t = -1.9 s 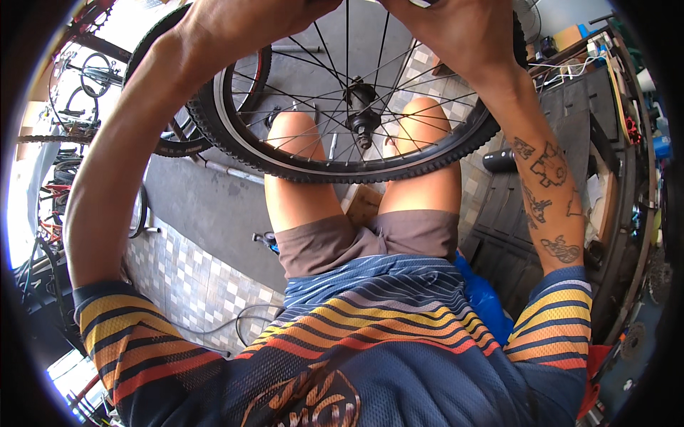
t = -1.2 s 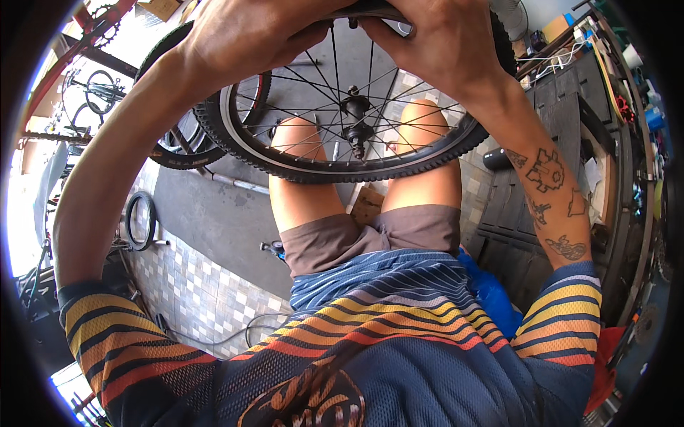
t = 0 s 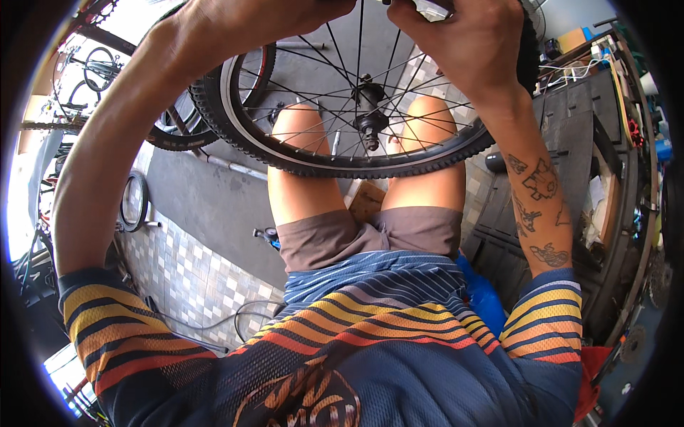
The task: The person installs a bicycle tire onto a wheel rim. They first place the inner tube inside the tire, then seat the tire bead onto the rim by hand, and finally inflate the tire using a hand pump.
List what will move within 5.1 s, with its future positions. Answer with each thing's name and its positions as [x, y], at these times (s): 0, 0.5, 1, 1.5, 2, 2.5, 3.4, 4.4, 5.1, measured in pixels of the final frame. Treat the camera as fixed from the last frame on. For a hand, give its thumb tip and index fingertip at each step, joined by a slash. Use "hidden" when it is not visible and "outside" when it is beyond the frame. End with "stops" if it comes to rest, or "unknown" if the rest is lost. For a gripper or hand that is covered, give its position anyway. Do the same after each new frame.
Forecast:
spoked bicycle wheel with black knobby tire: [368, 91] [369, 70] [357, 62] [355, 71] [365, 81] [360, 71] [366, 78] [346, 73] [333, 97]
left hand: outside outside outside outside [394, 1]/[397, 3] [392, 1]/outside outside outside [253, 8]/outside

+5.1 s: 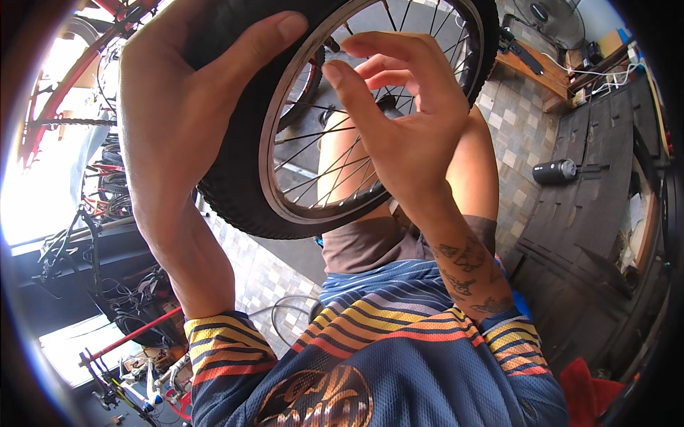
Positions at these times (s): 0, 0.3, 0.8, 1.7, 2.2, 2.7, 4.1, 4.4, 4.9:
spoked bicycle wheel with black knobby tire: [363, 107] [368, 107] [382, 96] [387, 96] [390, 92] [398, 86] [393, 46] [376, 46] [382, 44]
left hand: [279, 26]/[251, 4] [290, 27]/[259, 3] [311, 20]/outside [317, 18]/outside [325, 13]/outside outside outside unknown
right hand: [336, 73]/[353, 46] [335, 58]/[348, 40] [351, 55]/[364, 36] [367, 50]/[383, 40] [368, 52]/[377, 38] [375, 38]/[398, 30] outside unknown

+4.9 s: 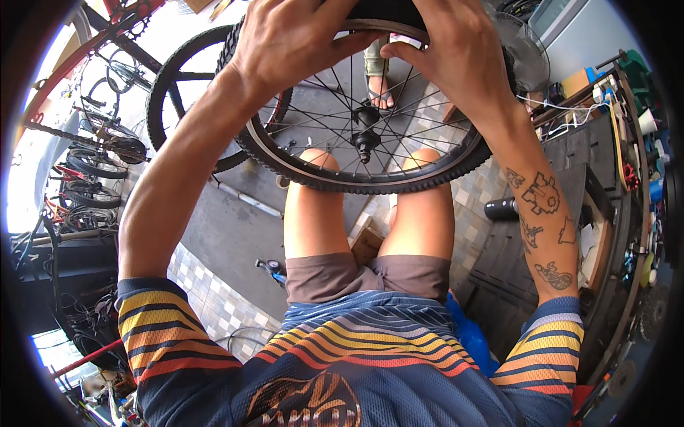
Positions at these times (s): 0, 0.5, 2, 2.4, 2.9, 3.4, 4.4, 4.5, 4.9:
spoked bicycle wheel with black knobby tire: [368, 105] [368, 107] [358, 118] [350, 145] [366, 222] stops
left hand: [362, 32]/outside [351, 33]/outside [214, 108]/[251, 89] [206, 188]/[232, 155] [294, 276]/[322, 261] [355, 322]/[362, 287] [379, 324]/[371, 293] stops
right hand: [398, 43]/outside [418, 42]/outside [544, 80]/[476, 81] [544, 161]/[514, 137] [448, 272]/[425, 267] [411, 323]/[401, 284] [398, 317]/[392, 288] stops

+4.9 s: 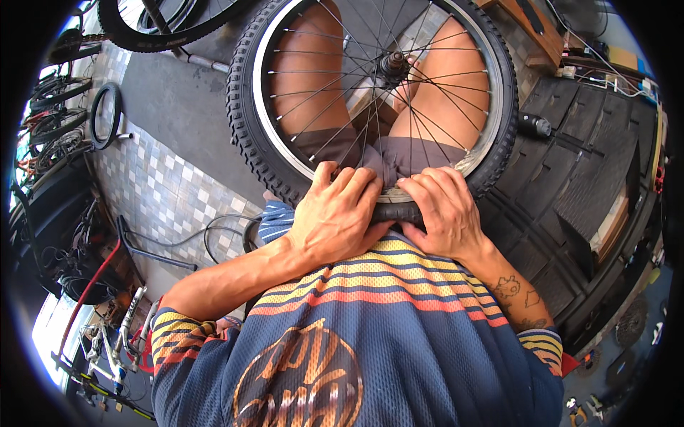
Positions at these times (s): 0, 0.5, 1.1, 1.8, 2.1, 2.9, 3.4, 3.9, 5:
spoked bicycle wheel with black knobby tire: [379, 83] [378, 83] [379, 81] [346, 82] outside [192, 101] [203, 89] [207, 73] [208, 90]
blue tire inflator with pressure gauge and hose: [237, 144] [237, 144] [237, 144] [237, 144] [241, 158] hidden hidden [191, 174] [202, 108]
left hand: [384, 227]/[378, 180] [382, 246]/[379, 188] [381, 229]/[381, 185] [243, 190]/[204, 157] [216, 156]/[221, 153] [273, 152]/[272, 160] [245, 198]/[252, 194] [193, 173]/[202, 176] [221, 123]/[223, 119]
right hand: [405, 220]/[405, 183] [409, 240]/[407, 176] [403, 220]/[405, 176] [424, 207]/[425, 178] outside [172, 76]/[185, 76] [168, 71]/[186, 77] [178, 52]/[176, 32] [182, 74]/[177, 59]

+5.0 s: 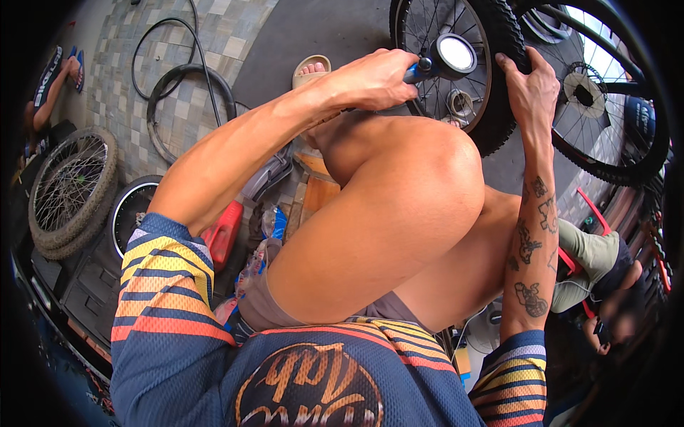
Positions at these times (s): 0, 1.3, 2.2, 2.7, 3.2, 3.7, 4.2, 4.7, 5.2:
spoked bicycle wheel with black knobby tire: [454, 64] [465, 57] [468, 61] [467, 59] [466, 64] [468, 66] [466, 66] [461, 60] [459, 58]
blue tire inflator with pressure gauge and hose: [438, 62] [285, 44] [284, 54] stops
left hand: [410, 92]/[407, 80] [287, 63]/[275, 47] [498, 39]/[504, 45] [512, 53]/[514, 59] [511, 59]/[514, 66] [509, 61]/[513, 69] [507, 64]/[509, 69] [483, 21]/[485, 30] [281, 64]/[263, 58]
right hand: [502, 53]/[519, 48] [521, 39]/[536, 49] [521, 33]/[527, 47] [521, 47]/[540, 58] [522, 52]/[541, 62] [532, 62]/[547, 69] [522, 55]/[536, 67] [509, 43]/[532, 44] [519, 53]/[533, 46]

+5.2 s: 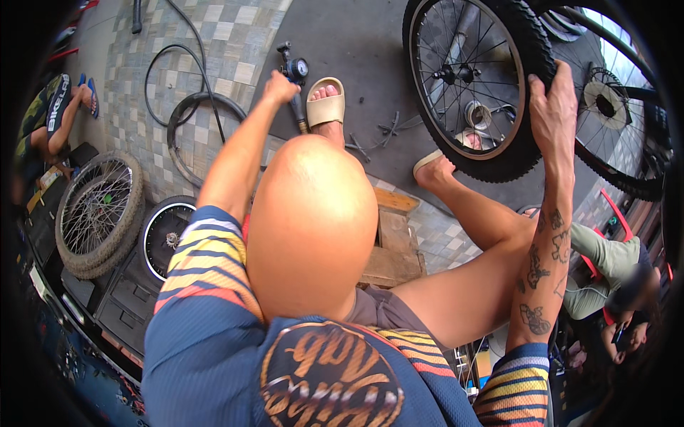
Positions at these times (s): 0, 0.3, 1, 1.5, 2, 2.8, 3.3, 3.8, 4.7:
spoked bicycle wheel with black knobby tire: [473, 80] [480, 82] [480, 81] [483, 84] [483, 83] [483, 84] [484, 84] [478, 83] [427, 201]
blue tire inflator with pressure gauge and hose: [292, 81] [289, 80] [468, 83] [483, 86] [491, 85] [485, 82] [485, 87] [354, 80] hidden
left hand: [296, 84]/[278, 79] [295, 90]/[274, 84] [399, 83]/[391, 76] [440, 97]/[421, 96] [446, 91]/[431, 81] [448, 100]/[428, 81] [436, 87]/[420, 78] [318, 92]/[307, 85] [215, 15]/[278, 45]
right hand: [536, 73]/[551, 62] [545, 84]/[559, 73] [532, 65]/[546, 58] [535, 70]/[554, 65] [534, 67]/[554, 60] [530, 61]/[549, 56] [529, 59]/[548, 55] [515, 66]/[543, 66] [483, 300]/[476, 328]

